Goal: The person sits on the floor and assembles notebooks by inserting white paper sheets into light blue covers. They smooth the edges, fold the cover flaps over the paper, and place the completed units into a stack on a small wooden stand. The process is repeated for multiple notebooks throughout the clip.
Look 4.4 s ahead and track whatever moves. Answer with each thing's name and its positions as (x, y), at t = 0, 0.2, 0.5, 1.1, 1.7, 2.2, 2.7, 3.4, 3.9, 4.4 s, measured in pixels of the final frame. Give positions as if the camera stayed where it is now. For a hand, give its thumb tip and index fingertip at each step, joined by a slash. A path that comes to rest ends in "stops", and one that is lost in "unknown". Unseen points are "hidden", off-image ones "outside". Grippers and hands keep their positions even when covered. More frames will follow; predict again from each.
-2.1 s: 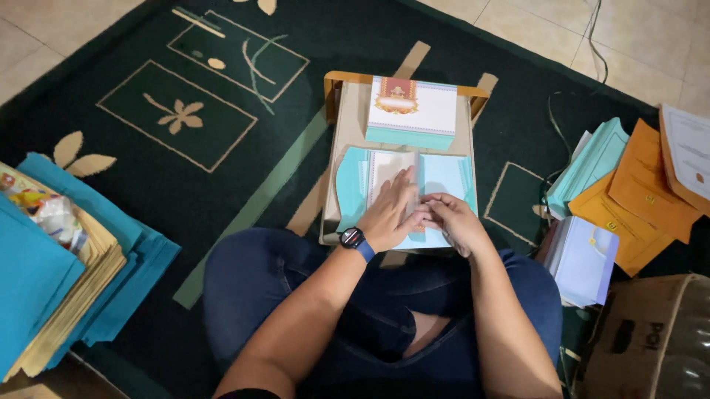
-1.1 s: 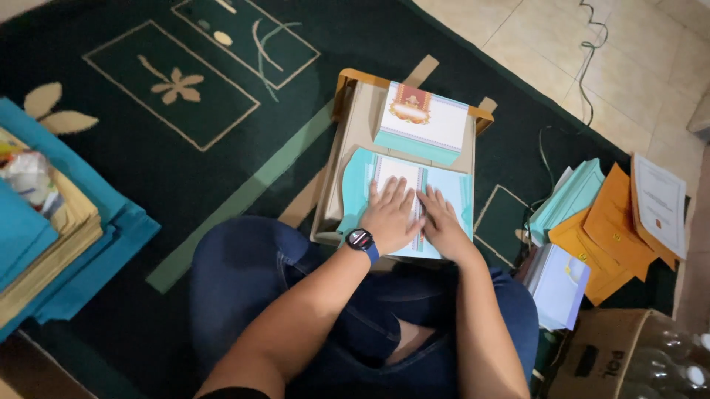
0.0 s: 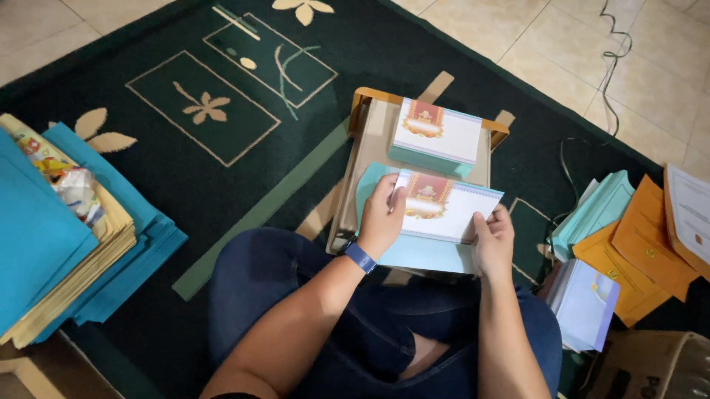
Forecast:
white and turquoise folding card: (446, 207) (449, 206) (463, 178) (447, 128) (438, 128) stops
white and turquoise folding card: (422, 246) (422, 246) (422, 246) (422, 246) (422, 246) (436, 208) (448, 211) (412, 210) stops
left hand: (402, 189)/(404, 178) (407, 196)/(405, 168) (406, 213)/(393, 174) (427, 280)/(435, 222) (430, 263)/(445, 232) (441, 247)/(454, 238) (438, 272)/(450, 241) (417, 211)/(419, 188) stops
right hand: (479, 215)/(482, 205) (481, 215)/(485, 203) (506, 191)/(516, 181) (478, 135)/(496, 125) (500, 216)/(503, 223) (490, 238)/(499, 231) (491, 236)/(497, 225) (427, 246)/(424, 227) (428, 206)/(430, 184) (418, 242)/(433, 221)

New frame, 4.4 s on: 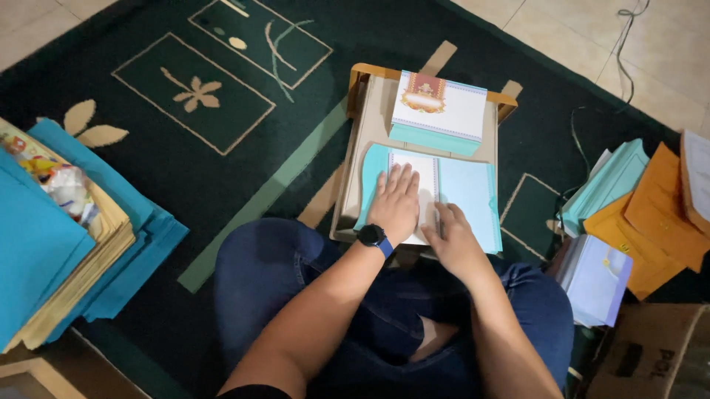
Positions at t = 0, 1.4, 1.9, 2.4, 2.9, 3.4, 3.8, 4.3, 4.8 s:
white and turquoise folding card: (413, 196) (415, 196) (414, 203) (417, 202) (407, 201) (408, 201) (403, 201) (413, 191) (457, 184)
left hand: (416, 197)/(417, 173) (416, 197)/(421, 166) (436, 214)/(435, 191) (421, 213)/(443, 215) (426, 200)/(429, 169) (418, 197)/(414, 174) (420, 198)/(413, 172) (421, 229)/(425, 222) (408, 179)/(420, 173)
right hand: (423, 226)/(438, 204) (446, 211)/(451, 196) (450, 214)/(460, 195) (456, 212)/(460, 199) (440, 215)/(438, 205) (431, 187)/(421, 162) (438, 221)/(428, 191) (461, 208)/(448, 194) (482, 199)/(481, 187)

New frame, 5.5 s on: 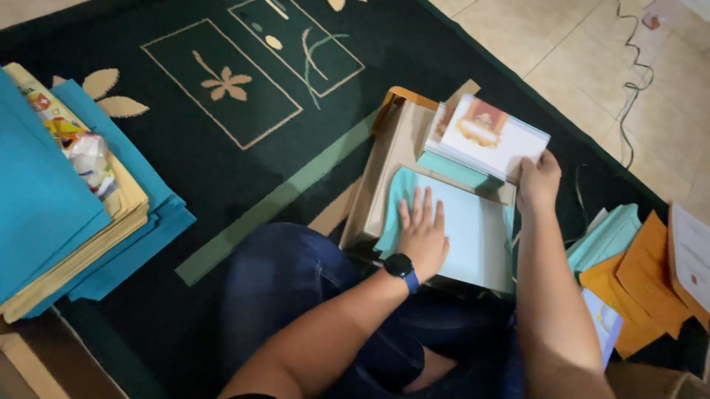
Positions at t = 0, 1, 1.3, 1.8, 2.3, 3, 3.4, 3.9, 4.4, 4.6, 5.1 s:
white and turquoise folding card: (495, 137) (460, 138) stops
white and turquoise folding card: (453, 227) (466, 223) (492, 229) (463, 231) (443, 220) (444, 224) (452, 225) (454, 226) (458, 223) (470, 218) (494, 242)
left hand: (445, 239)/(439, 202) (468, 270)/(460, 230) (478, 277)/(469, 233) (436, 201)/(436, 168) (437, 221)/(438, 198) (433, 219)/(433, 197) (434, 219)/(433, 196) (453, 291)/(453, 227) (464, 262)/(458, 252) (466, 253)/(470, 237) (456, 220)/(454, 214)
right hand: (529, 157)/(542, 148) (510, 240)/(517, 231) (519, 245)/(524, 231) (456, 255)/(458, 237) (457, 207)/(455, 185) (450, 257)/(461, 242) (455, 258)/(467, 246) (467, 259)/(471, 252) (467, 257)/(474, 234) (477, 246)/(487, 231) (506, 236)/(533, 226)

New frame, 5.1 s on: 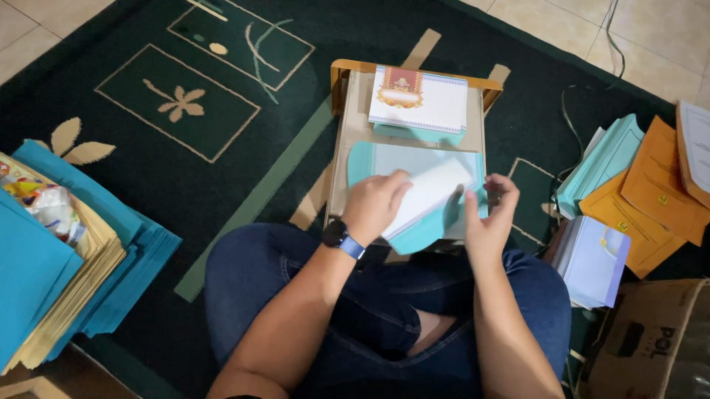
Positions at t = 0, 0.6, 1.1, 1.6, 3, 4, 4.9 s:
white and turquoise folding card: (430, 203) (404, 195) (389, 199) (395, 197) (394, 195) (393, 199) (440, 181)
left hand: (409, 187)/(406, 181) (403, 197)/(404, 171) (396, 192)/(397, 164) (403, 199)/(402, 173) (414, 198)/(419, 200) (407, 199)/(401, 175) (409, 188)/(418, 185)
right hand: (466, 192)/(490, 177) (438, 207)/(444, 183) (421, 224)/(412, 198) (417, 179)/(405, 155) (434, 204)/(423, 206) (421, 199)/(415, 173) (469, 192)/(479, 170)

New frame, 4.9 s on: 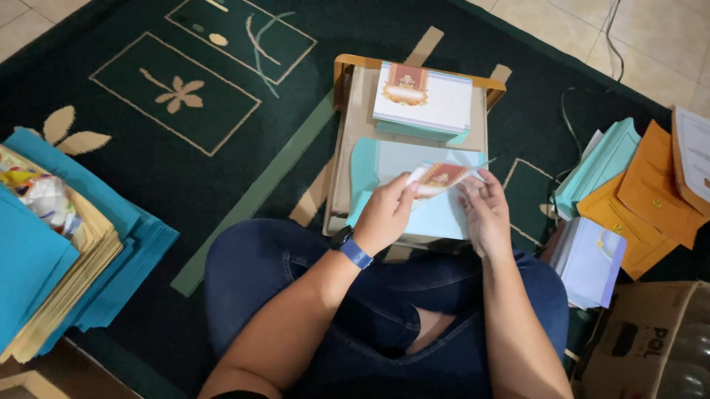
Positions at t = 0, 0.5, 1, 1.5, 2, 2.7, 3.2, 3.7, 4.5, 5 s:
white and turquoise folding card: (444, 181) (446, 153) (427, 98) stops
white and turquoise folding card: (416, 194) (416, 194) (416, 194) (416, 194) (433, 187) (403, 187) (403, 187) (404, 183) (406, 186) (396, 192)
left hand: (413, 186)/(422, 184) (381, 167)/(372, 144) (420, 215)/(420, 198) (441, 234)/(433, 190) (435, 218)/(430, 190) (410, 192)/(406, 167) (404, 187)/(405, 165) (402, 189)/(418, 153) (389, 178)/(378, 141) (407, 189)/(404, 158)
right hand: (471, 192)/(481, 170) (485, 169)/(486, 163) (459, 112)/(481, 91) (479, 205)/(503, 194) (481, 209)/(467, 202) (431, 184)/(422, 160) (422, 235)/(425, 212) (426, 215)/(427, 211) (442, 199)/(446, 181) (430, 213)/(421, 200)

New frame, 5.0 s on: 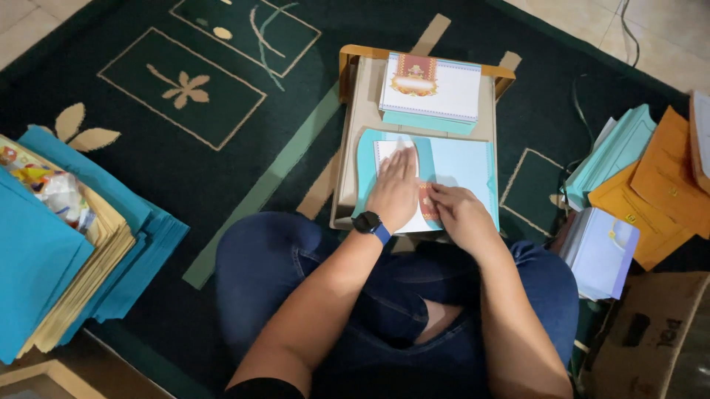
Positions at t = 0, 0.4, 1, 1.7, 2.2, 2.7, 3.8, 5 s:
white and turquoise folding card: (404, 185) (409, 184) (406, 189) (414, 186) (403, 184) (408, 189) (435, 163) (438, 88)
left hand: (415, 182)/(411, 150) (417, 187)/(417, 161) (412, 189)/(415, 172) (419, 196)/(440, 197) (420, 188)/(430, 160) (434, 217)/(423, 176) (394, 157)/(393, 150) (443, 231)/(437, 187)
right hand: (439, 205)/(429, 193) (431, 171)/(422, 143) (439, 212)/(431, 199) (464, 195)/(465, 183) (440, 197)/(437, 192) (430, 178)/(423, 154) (471, 168)/(476, 150) (488, 160)/(513, 151)

